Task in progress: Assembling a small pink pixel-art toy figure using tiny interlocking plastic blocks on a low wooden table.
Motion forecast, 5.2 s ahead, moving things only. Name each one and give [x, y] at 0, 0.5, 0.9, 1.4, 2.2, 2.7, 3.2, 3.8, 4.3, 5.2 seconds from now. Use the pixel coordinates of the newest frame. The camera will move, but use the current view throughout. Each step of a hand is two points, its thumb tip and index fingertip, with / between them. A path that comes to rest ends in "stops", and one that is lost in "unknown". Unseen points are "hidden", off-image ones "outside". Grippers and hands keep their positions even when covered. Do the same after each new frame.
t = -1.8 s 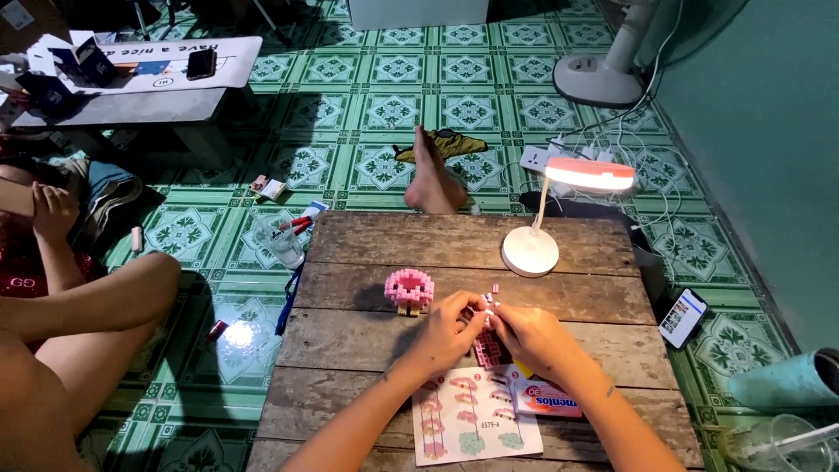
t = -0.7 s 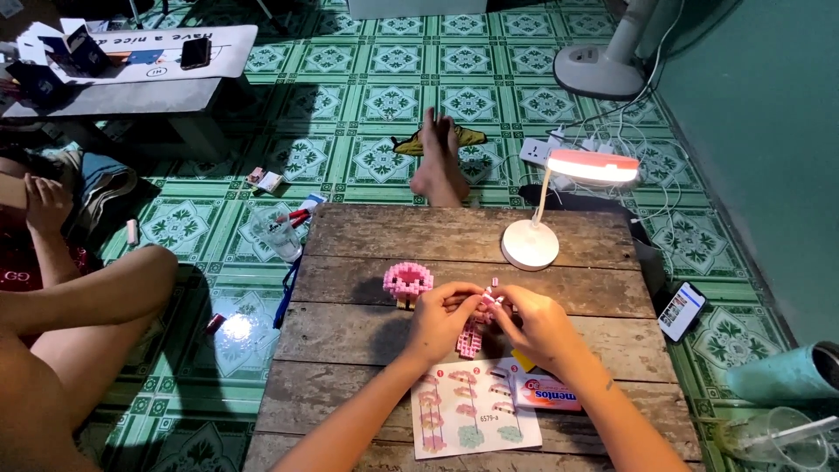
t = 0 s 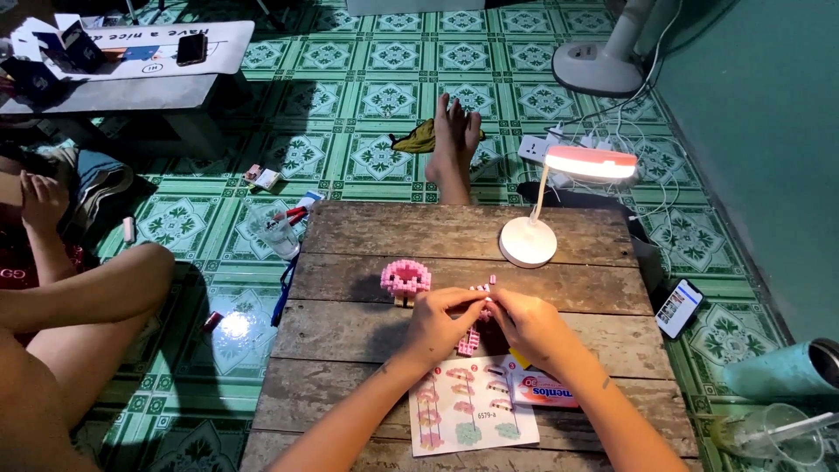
right hand: [491, 305]/[487, 307] [486, 310]/[490, 313] [494, 307]/[490, 304] [479, 320]/[475, 321] [479, 353]/[486, 337] [478, 323]/[481, 314] [483, 313]/[479, 311] [482, 312]/[482, 310] [490, 298]/[487, 296] [482, 309]/[482, 308]

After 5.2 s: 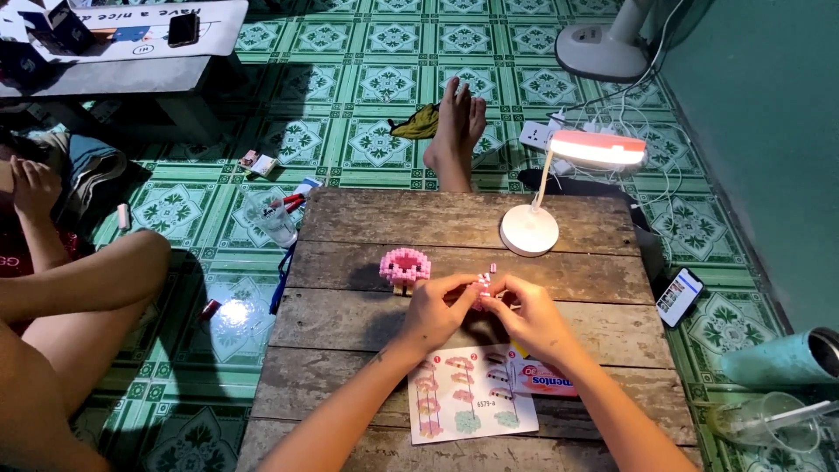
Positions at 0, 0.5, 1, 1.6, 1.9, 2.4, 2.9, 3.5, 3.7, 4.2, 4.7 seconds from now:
right hand: [482, 300]/[483, 299] [487, 291]/[489, 281] [488, 288]/[486, 280] [488, 292]/[490, 286] [488, 290]/[483, 280] [492, 291]/[483, 282] [497, 291]/[487, 284] [488, 288]/[481, 284] [488, 288]/[484, 284] [490, 290]/[485, 285] [494, 290]/[490, 287]

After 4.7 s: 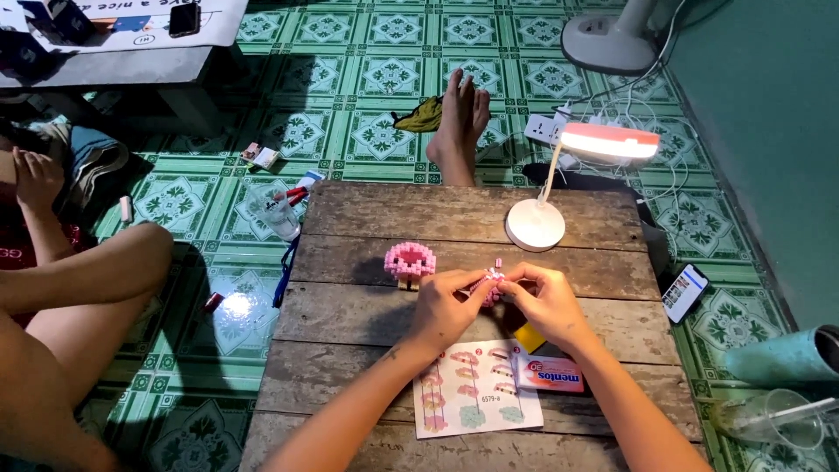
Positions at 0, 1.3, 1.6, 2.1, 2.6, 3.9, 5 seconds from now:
small pink block piece: [494, 275] [488, 276] [482, 271] [485, 274] [485, 275] [467, 262] [483, 273]
left hand: [490, 282]/[494, 274] [487, 276]/[485, 267] [480, 270]/[478, 261] [485, 285]/[483, 263] [484, 285]/[481, 265] [471, 271]/[464, 253] [486, 279]/[480, 267]

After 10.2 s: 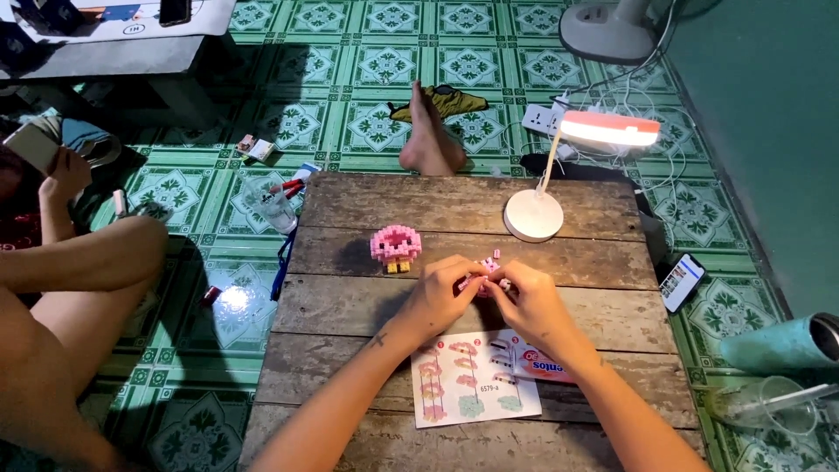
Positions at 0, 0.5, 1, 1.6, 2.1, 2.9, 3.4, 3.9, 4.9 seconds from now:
left hand: [482, 278]/[487, 274] [484, 281]/[488, 276] [484, 287]/[484, 283] [485, 293]/[480, 289] [485, 295]/[482, 293] [483, 283]/[487, 279] [481, 280]/[485, 275] [483, 286]/[487, 280] [460, 306]/[461, 291]

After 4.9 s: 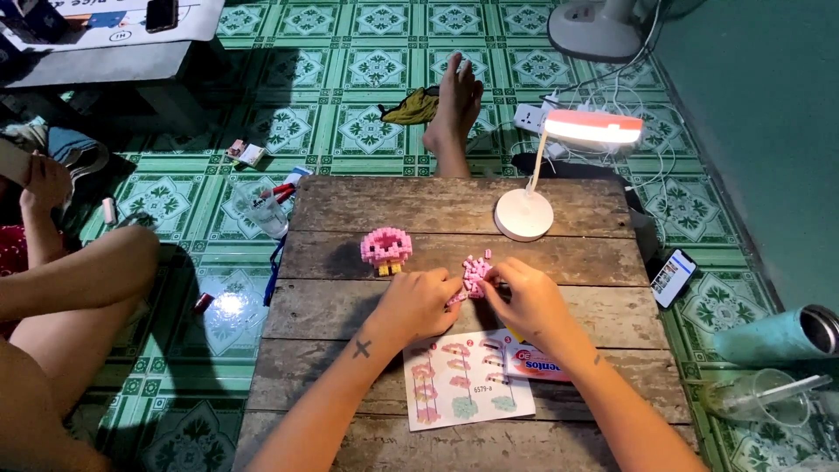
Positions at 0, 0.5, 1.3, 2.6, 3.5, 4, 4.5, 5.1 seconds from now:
pink block figure with yellow feet: [385, 249] [385, 249] [385, 249] [385, 249] [384, 248] [400, 260] [436, 292] [446, 302]
yellow plastic block tool: [515, 334] [515, 334] [515, 334] [515, 334] [522, 318] [526, 317] [530, 316] [495, 312]
left hand: [452, 306]/[452, 292] [468, 287]/[474, 272] [470, 276]/[478, 267] [473, 281]/[483, 278] [404, 263]/[374, 222] [416, 276]/[401, 247] [461, 300]/[451, 272] [463, 310]/[465, 273]
right hand: [485, 286]/[489, 284] [477, 290]/[474, 283] [481, 285]/[481, 283] [481, 293]/[482, 290] [520, 338]/[516, 310] [528, 332]/[517, 307] [527, 336]/[522, 307] [493, 327]/[481, 303]

